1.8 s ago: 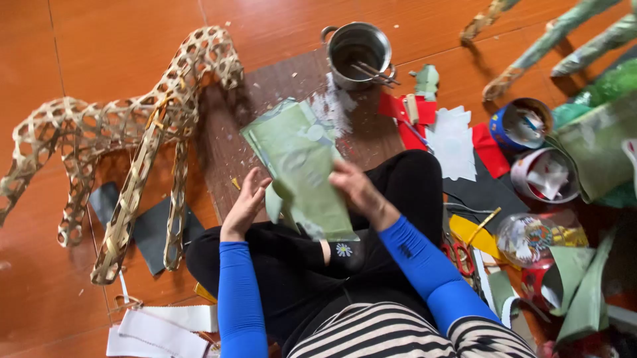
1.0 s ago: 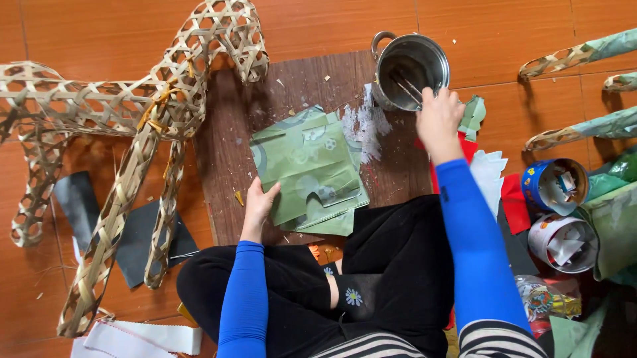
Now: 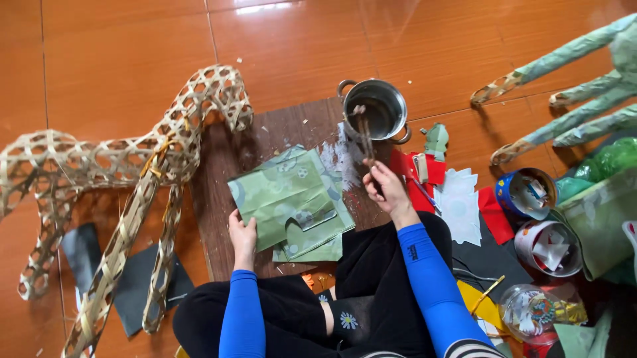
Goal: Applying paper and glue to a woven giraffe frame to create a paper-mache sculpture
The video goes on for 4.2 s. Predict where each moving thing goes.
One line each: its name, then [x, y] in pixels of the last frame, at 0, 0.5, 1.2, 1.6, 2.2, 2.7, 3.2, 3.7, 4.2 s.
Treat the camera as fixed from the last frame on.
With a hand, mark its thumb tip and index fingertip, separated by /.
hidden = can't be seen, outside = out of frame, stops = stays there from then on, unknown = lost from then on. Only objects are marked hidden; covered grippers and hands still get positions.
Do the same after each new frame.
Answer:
pair of wooden glue sticks: [365, 139] [371, 144] [337, 162] [300, 174] [327, 228] [340, 165] [319, 173] [352, 215] [317, 181]
left hand: [254, 218]/[238, 207] [276, 217]/[268, 196] [302, 228]/[301, 208] [304, 230]/[302, 209] [302, 225]/[301, 204] [300, 224]/[301, 205] [301, 220]/[303, 210] [295, 217]/[300, 207] [294, 218]/[296, 208]
right hand: [373, 166]/[365, 159] [372, 168]/[365, 162] [365, 194]/[361, 178] [333, 196]/[322, 181] [365, 265]/[352, 242] [359, 206]/[353, 180] [342, 203]/[335, 183] [373, 243]/[373, 227] [337, 202]/[333, 194]

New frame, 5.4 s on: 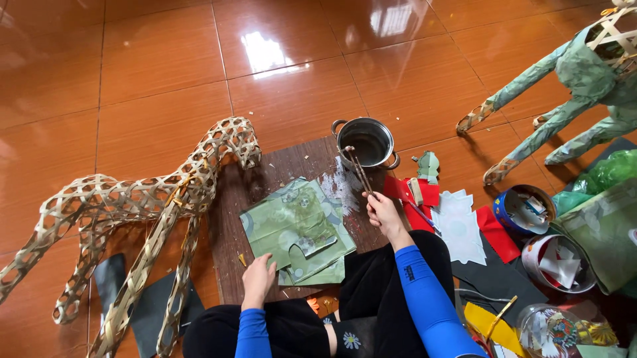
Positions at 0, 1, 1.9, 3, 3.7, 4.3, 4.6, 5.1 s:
notched green paper sheet: [289, 227] [292, 224] [294, 220] stops
pair of wooden glue sticks: [360, 173] [362, 168] [318, 200] [289, 270] [317, 224] [288, 228] [272, 221] [315, 217]
left hand: [276, 262]/[270, 254] [271, 260]/[259, 260] [279, 245]/[276, 245] [270, 242]/[273, 244] stops
right hand: [369, 196]/[363, 194] [372, 192]/[365, 188] [346, 228]/[339, 221] [326, 298]/[313, 278] [340, 248]/[334, 242] [317, 241]/[312, 238] [297, 235]/[291, 231] [344, 236]/[339, 229]

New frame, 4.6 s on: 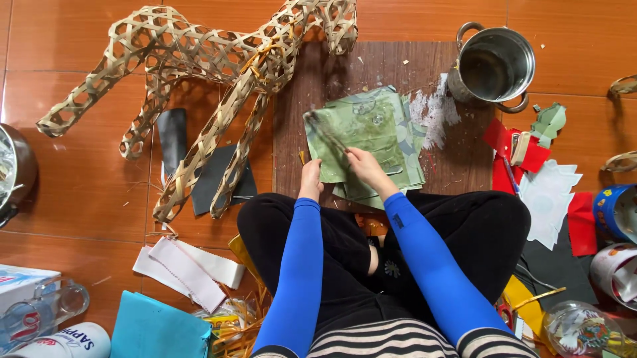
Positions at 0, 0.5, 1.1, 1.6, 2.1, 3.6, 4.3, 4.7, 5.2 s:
woven bamboo giraffe frame: [219, 56] [219, 56] [219, 56] [219, 56] [209, 85] [329, 150] [296, 136] [290, 133] [294, 148]
notched green paper sheet: [352, 137] [350, 136] [354, 138] [350, 133] [372, 151] [390, 140] [375, 139] [379, 153] [395, 157]
pair of wooden glue sticks: [329, 134] [378, 143] [514, 76] stops
left hand: [317, 155]/[319, 156] [318, 155]/[319, 155] [326, 152]/[324, 150] [326, 149]/[326, 146] [235, 147]/[246, 149] [345, 127]/[342, 115] [330, 118]/[323, 116] [339, 119]/[336, 116] [345, 127]/[343, 122]
right hand: [348, 155]/[342, 148] [399, 170]/[395, 161] [496, 113]/[482, 104] [385, 134]/[358, 132] [412, 158]/[404, 171] [343, 204]/[346, 145] [350, 199]/[345, 151] [449, 132]/[474, 111] [456, 102]/[467, 114]

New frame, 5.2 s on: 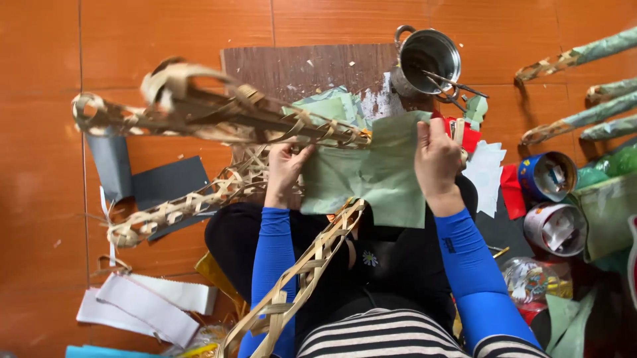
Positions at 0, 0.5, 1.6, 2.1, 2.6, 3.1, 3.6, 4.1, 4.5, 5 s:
woven bamboo giraffe frame: [279, 174] [275, 174] [295, 170] [281, 160] [287, 137] [285, 133] [282, 137] [290, 169] [294, 165] [288, 170]
notched green paper sheet: [366, 174] [346, 169] [353, 153] [340, 148] [335, 108] [322, 121] [316, 135] [343, 164] [337, 172] [332, 173]
left hand: [316, 148]/[313, 143] [308, 141]/[298, 138] [326, 153]/[329, 139] [299, 127]/[298, 123] [327, 155]/[326, 137] [352, 171]/[345, 141] [334, 181]/[334, 174] [349, 159]/[351, 126] [345, 162]/[338, 137] [336, 158]/[332, 142]
right hand: [416, 123]/[425, 132] [352, 190]/[355, 149] [340, 184]/[337, 150] [337, 179]/[335, 142] [360, 90]/[358, 71] [371, 85]/[364, 79] [366, 110]/[357, 95] [364, 178]/[370, 157] [355, 137]/[355, 144] [357, 144]/[359, 135]

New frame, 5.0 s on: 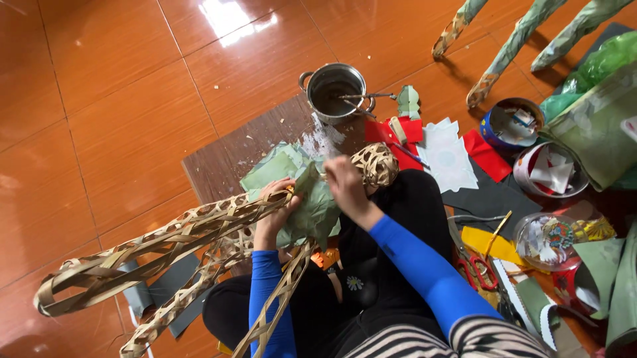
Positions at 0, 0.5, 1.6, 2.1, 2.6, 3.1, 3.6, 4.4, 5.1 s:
woven bamboo giraffe frame: [264, 221] [264, 221] [240, 213] [247, 220] [251, 219] [94, 149] [205, 226] [124, 162] [136, 170]
notched green paper sheet: [309, 207] [302, 216] [252, 190] [234, 182] [245, 189] outside [171, 233] [98, 171] [113, 183]
rectangular green paper sheet: [299, 215] [299, 215] [299, 215] [299, 215] [299, 215] [299, 215] [299, 215] [276, 191] [275, 185]
left hand: [303, 193]/[297, 180] [305, 197]/[283, 165] [223, 173]/[227, 149] [162, 173]/[183, 142] [185, 183]/[203, 151] outside [167, 246]/[177, 226] [157, 238]/[165, 241] [285, 218]/[278, 209]
right hand: [321, 172]/[319, 163] [299, 207]/[285, 181] [270, 232]/[259, 195] [299, 209]/[285, 196] [303, 192]/[283, 178] [299, 295]/[269, 270] [324, 262]/[311, 264] [305, 221]/[303, 219] [305, 228]/[293, 211]

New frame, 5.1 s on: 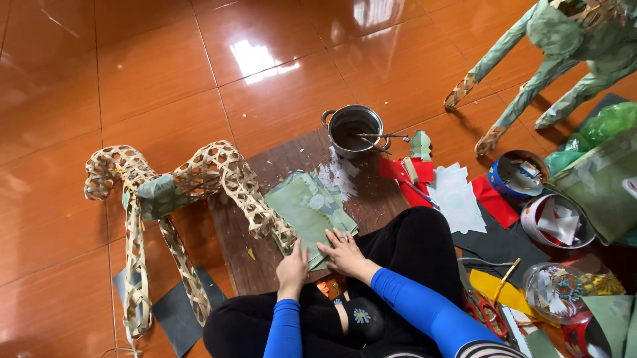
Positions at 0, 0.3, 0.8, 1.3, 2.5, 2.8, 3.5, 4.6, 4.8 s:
woven bamboo giraffe frame: [179, 187] [153, 183] [144, 183] stops
notched green paper sheet: [157, 196] [131, 190] [124, 191] stops
pair of wooden glue sticks: [379, 138] [379, 138] [379, 138] [365, 141] [364, 166] [361, 164] [362, 161] stops
left hand: [309, 250]/[301, 241] [291, 252]/[273, 246] [301, 260]/[283, 259] [290, 264]/[283, 259] [301, 262]/[288, 252] [301, 263]/[293, 247] [307, 258]/[295, 245] [308, 250]/[298, 247] [303, 250]/[297, 247]
right hand: [328, 263]/[316, 244] [329, 265]/[320, 245] [348, 186]/[345, 173] [376, 151]/[376, 147] [375, 186]/[372, 184] [374, 186]/[370, 184] [376, 184]/[370, 182] stops

